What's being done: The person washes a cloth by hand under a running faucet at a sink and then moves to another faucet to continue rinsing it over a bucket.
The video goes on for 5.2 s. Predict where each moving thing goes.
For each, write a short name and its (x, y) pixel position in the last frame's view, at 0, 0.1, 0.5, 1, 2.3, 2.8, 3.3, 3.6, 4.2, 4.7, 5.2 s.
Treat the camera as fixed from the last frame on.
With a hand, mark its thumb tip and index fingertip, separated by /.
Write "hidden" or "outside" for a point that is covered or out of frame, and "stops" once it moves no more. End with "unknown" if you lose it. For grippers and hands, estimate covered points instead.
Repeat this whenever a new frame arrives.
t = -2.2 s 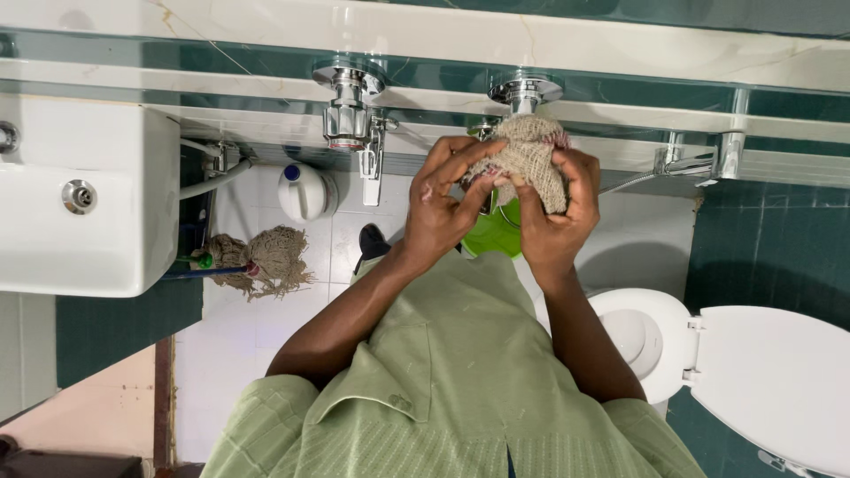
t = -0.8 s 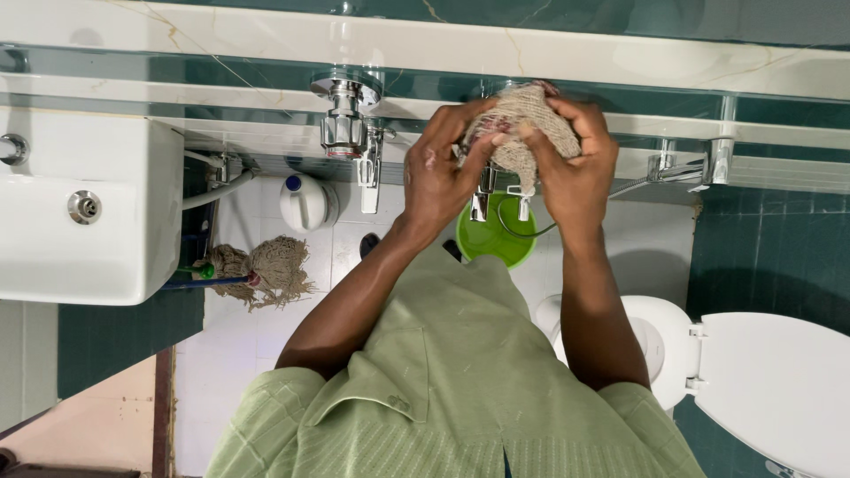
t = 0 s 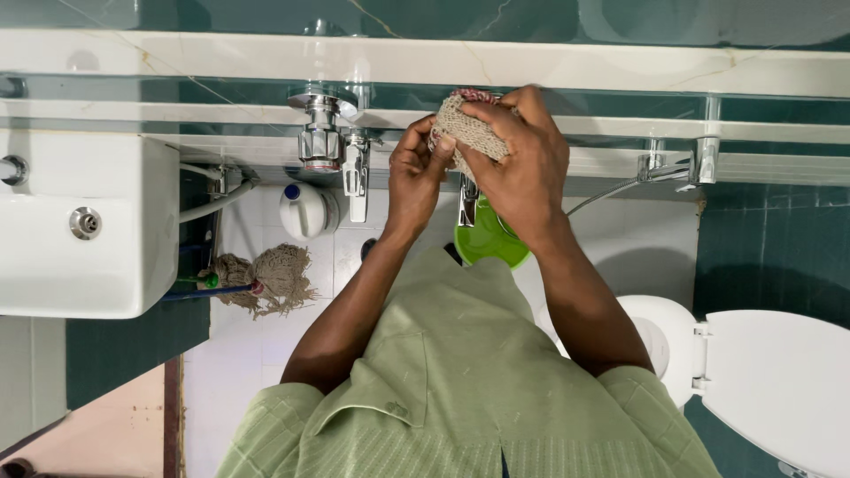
beige knitted cloth: (469, 127) (470, 127) (468, 127) (474, 126) (502, 133) (499, 179) (453, 153) (445, 160) (440, 230) (485, 181) (502, 160)
left hand: (456, 137)/(449, 115) (449, 138)/(445, 119) (454, 140)/(449, 121) (456, 137)/(452, 124) (482, 150)/(480, 116) (483, 196)/(493, 183) (433, 168)/(439, 148) (426, 168)/(426, 140) (425, 231)/(427, 217) (462, 194)/(469, 173) (497, 184)/(480, 153)
right hand: (465, 144)/(477, 107) (462, 149)/(473, 110) (465, 143)/(477, 106) (466, 141)/(481, 104) (511, 138)/(510, 117) (489, 182)/(495, 154) (465, 179)/(474, 175) (460, 181)/(469, 170) (440, 247)/(451, 243) (475, 195)/(507, 174) (501, 175)/(528, 137)

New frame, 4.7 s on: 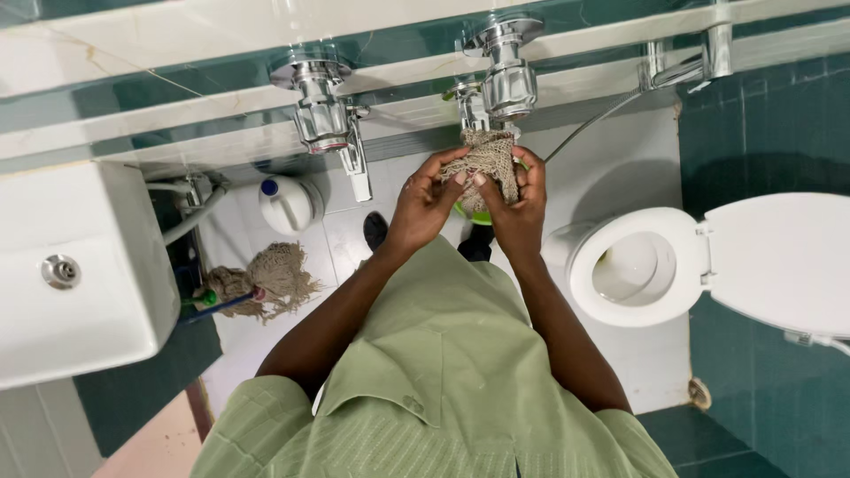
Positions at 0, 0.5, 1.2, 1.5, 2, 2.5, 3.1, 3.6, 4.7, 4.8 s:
beige knitted cloth: (486, 162) (499, 136) (488, 133) (493, 147) (495, 137) (487, 122) (482, 125) (489, 153) (491, 147) (492, 140)
left hand: (464, 180)/(466, 155) (498, 162)/(475, 132) (479, 126)/(469, 98) (476, 154)/(474, 127) (478, 146)/(476, 111) (476, 120)/(473, 88) (475, 125)/(470, 93) (480, 159)/(471, 132) (485, 150)/(477, 119) (484, 142)/(477, 110)
right hand: (479, 179)/(508, 151) (501, 152)/(523, 106) (492, 120)/(500, 105) (494, 146)/(498, 123) (492, 138)/(496, 122) (487, 114)/(490, 112) (488, 118)/(496, 116) (490, 150)/(491, 129) (495, 141)/(498, 127) (496, 132)/(499, 121)

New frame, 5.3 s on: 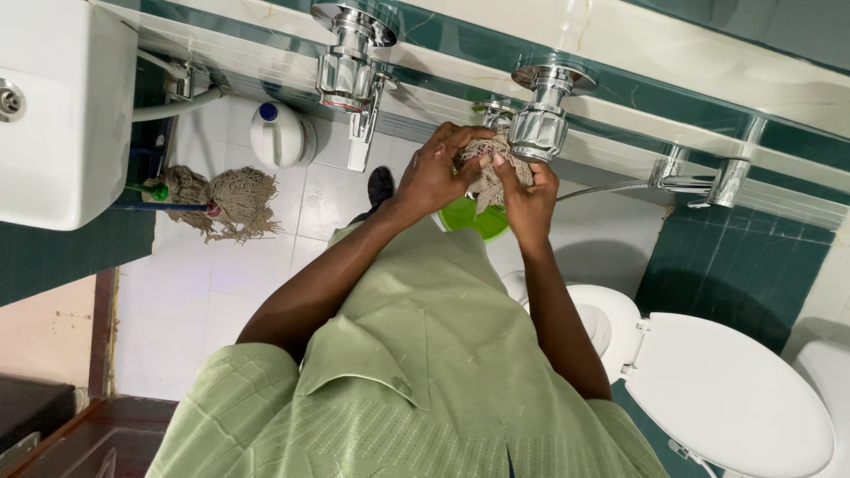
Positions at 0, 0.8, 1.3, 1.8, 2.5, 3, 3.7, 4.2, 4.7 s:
beige knitted cloth: (491, 166) (476, 196) (477, 176) (477, 169) (473, 172) (469, 190) (472, 182) stops
left hand: (482, 164)/(490, 130) (457, 197)/(477, 178) (465, 173)/(472, 147) (468, 166)/(472, 142) (465, 171)/(468, 147) (459, 185)/(466, 162) (462, 182)/(465, 159) (463, 179)/(465, 156) (465, 171)/(465, 146)
right hand: (500, 159)/(505, 148) (481, 204)/(493, 185) (486, 170)/(491, 154) (488, 166)/(494, 152) (486, 171)/(492, 154) (477, 186)/(484, 170) (481, 178)/(488, 161) (484, 178)/(492, 162) (487, 172)/(490, 158)

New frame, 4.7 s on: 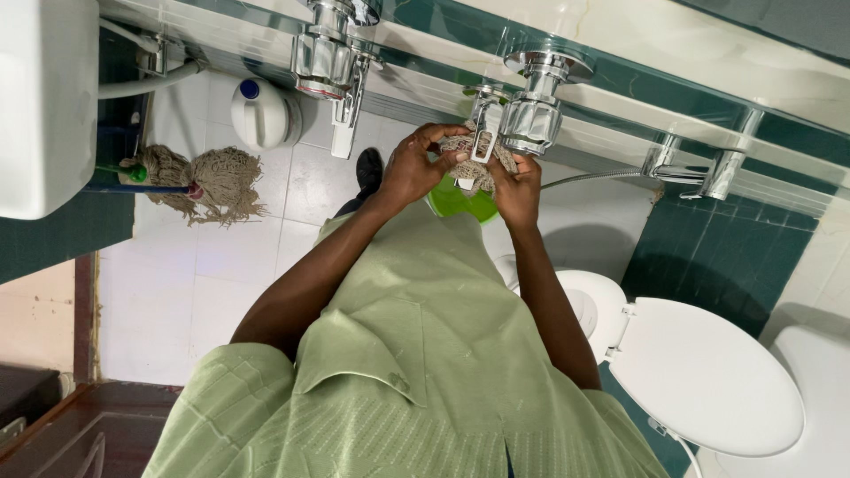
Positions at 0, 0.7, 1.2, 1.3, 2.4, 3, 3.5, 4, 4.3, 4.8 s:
beige knitted cloth: (473, 162) (474, 171) (475, 175) (474, 177) (471, 171) (475, 191) (485, 177) (461, 99) (454, 98) (465, 163)
left hand: (466, 156)/(465, 130) (473, 170)/(470, 144) (475, 179)/(468, 152) (477, 178)/(468, 152) (462, 169)/(461, 149) (457, 194)/(459, 170) (471, 160)/(470, 148) (463, 106)/(460, 79) (452, 95)/(449, 74) (454, 167)/(456, 139)
right hand: (488, 157)/(491, 142) (489, 161)/(492, 142) (488, 169)/(491, 152) (489, 166)/(491, 148) (478, 165)/(493, 148) (478, 192)/(487, 182) (498, 161)/(499, 150) (486, 131)/(492, 103) (471, 113)/(490, 94) (471, 169)/(482, 149)

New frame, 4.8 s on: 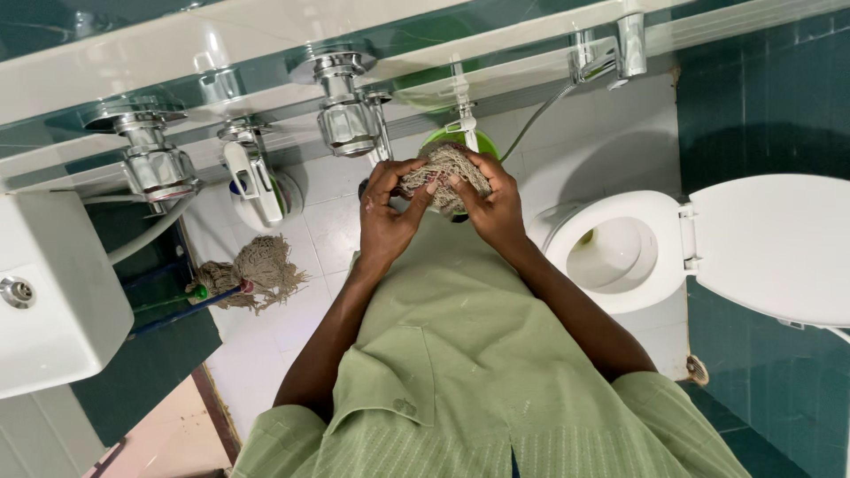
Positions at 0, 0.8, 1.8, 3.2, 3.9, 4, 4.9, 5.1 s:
beige knitted cloth: (444, 177) (454, 199) (470, 198) (484, 41) (481, 36) (479, 38) (504, 69) (509, 76)
left hand: (434, 187)/(423, 162) (448, 215)/(433, 181) (459, 209)/(456, 176) (471, 50)/(456, 23) (466, 43)/(451, 22) (461, 50)/(448, 24) (479, 82)/(474, 55) (472, 91)/(487, 57)
right hand: (453, 179)/(456, 155) (459, 200)/(462, 180) (469, 211)/(485, 183) (491, 42)/(495, 16) (486, 31)/outside (484, 41)/(497, 2) (512, 74)/(520, 50) (517, 82)/(520, 59)

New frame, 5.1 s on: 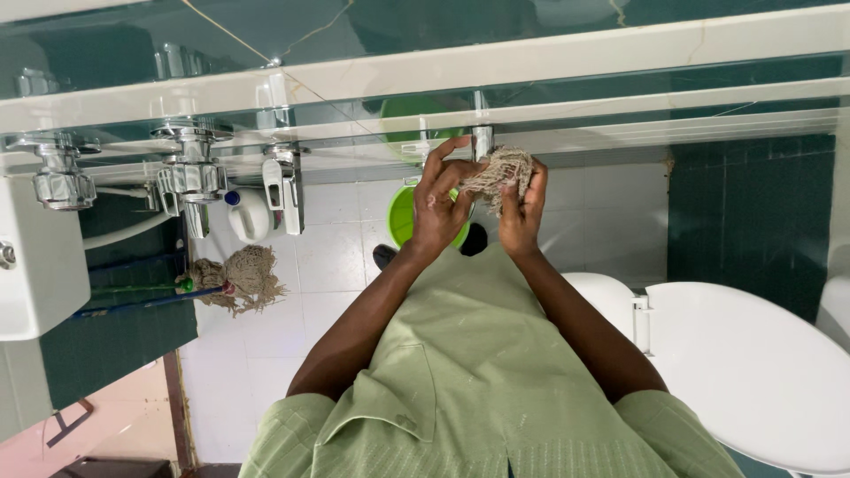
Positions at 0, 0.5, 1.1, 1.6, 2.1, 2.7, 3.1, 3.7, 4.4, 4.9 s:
beige knitted cloth: (502, 175) (497, 190) (485, 186) (485, 184) (475, 190) (479, 174) (480, 171) (494, 181) (488, 151) (488, 141)
left hand: (466, 186)/(480, 161) (462, 203)/(481, 191) (452, 202)/(461, 190) (463, 194)/(464, 178) (457, 188)/(460, 168) (461, 171)/(466, 148) (461, 162)/(458, 150) (473, 171)/(466, 164) (476, 145)/(459, 146) (471, 136)/(460, 136)
right hand: (510, 180)/(517, 158) (504, 203)/(511, 165) (496, 200)/(499, 164) (498, 190)/(501, 156) (482, 192)/(500, 171) (488, 181)/(505, 167) (492, 181)/(504, 168) (503, 178)/(518, 156) (494, 141)/(504, 128) (493, 135)/(501, 128)

